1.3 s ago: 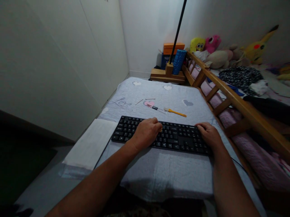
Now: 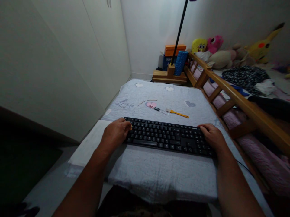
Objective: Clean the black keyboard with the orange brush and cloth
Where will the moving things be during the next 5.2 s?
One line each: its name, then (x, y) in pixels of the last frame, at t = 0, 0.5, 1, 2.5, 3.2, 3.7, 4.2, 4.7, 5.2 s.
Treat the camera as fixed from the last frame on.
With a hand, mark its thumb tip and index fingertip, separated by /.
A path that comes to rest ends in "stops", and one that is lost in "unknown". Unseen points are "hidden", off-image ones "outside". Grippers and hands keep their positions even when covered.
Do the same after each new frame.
small orange cloth: (131, 128) (159, 131) (145, 130) (124, 126) (123, 125) (123, 128) (131, 129) (126, 129) (139, 131)
left hand: (130, 127)/(131, 129) (157, 130)/(158, 132) (144, 129)/(144, 131) (124, 126)/(124, 127) (122, 125)/(121, 127) (122, 129)/(123, 130) (128, 130)/(129, 130) (124, 128)/(124, 130) (138, 131)/(138, 133)

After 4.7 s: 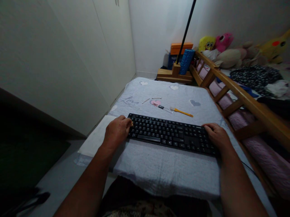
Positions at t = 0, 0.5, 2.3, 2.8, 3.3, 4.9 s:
small orange cloth: (131, 124) (144, 127) (154, 130) (143, 128) (131, 126) hidden
left hand: (130, 124)/(130, 125) (143, 127)/(143, 129) (153, 131)/(153, 133) unknown

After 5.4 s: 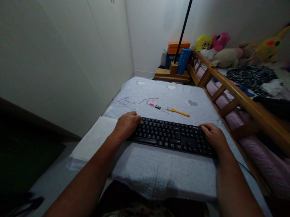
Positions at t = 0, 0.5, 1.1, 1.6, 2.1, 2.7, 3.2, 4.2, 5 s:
small orange cloth: (141, 121) (136, 121) (126, 120) (119, 119) (124, 119) (129, 120) (124, 119) (128, 120) (137, 121)
left hand: (140, 121)/(140, 124) (134, 121)/(134, 123) (126, 119)/(126, 122) (120, 118)/(120, 121) (124, 118)/(124, 121) (129, 119)/(129, 122) (123, 119)/(124, 121) (127, 119)/(127, 122) (137, 120)/(137, 122)

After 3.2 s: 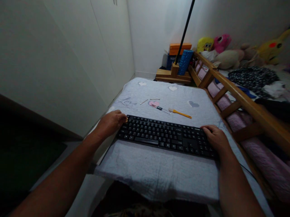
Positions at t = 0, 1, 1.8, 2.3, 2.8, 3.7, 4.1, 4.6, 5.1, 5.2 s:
small orange cloth: (126, 120) (130, 121) (139, 122) (132, 120) (153, 124) (140, 123) (136, 121) (162, 126) (151, 124) (148, 124)
left hand: (125, 119)/(126, 122) (129, 120)/(128, 123) (139, 121)/(138, 123) (132, 119)/(131, 122) (152, 123)/(152, 125) (139, 122)/(140, 123) (134, 121)/(135, 122) (159, 126)/(161, 127) (148, 124)/(151, 126) (145, 124)/(148, 125)

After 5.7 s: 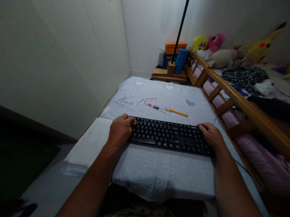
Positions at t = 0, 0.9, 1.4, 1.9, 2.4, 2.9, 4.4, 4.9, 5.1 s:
small orange cloth: (135, 122) (162, 126) (153, 124) (173, 128) (167, 127) (176, 127) (142, 123) (134, 122) (133, 122)
left hand: (131, 123)/(134, 123) (160, 126)/(161, 127) (151, 125)/(153, 125) (172, 127)/(171, 129) (165, 127)/(164, 129) (175, 127)/(174, 129) (141, 122)/(142, 123) (133, 121)/(134, 122) (131, 121)/(133, 122)

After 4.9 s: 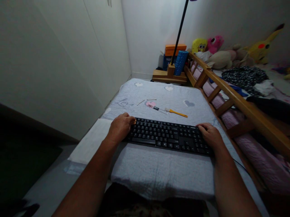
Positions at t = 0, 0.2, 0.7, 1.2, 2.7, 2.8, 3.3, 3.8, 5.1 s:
small orange cloth: (135, 122) (134, 122) (130, 122) (127, 121) (125, 121) (125, 121) (132, 122) (130, 121) (134, 125)
left hand: (133, 121)/(135, 123) (132, 121)/(134, 122) (128, 122)/(130, 122) (125, 121)/(126, 122) (123, 121)/(125, 121) (122, 121)/(124, 122) (129, 122)/(131, 122) (128, 121)/(130, 122) (132, 125)/(133, 125)

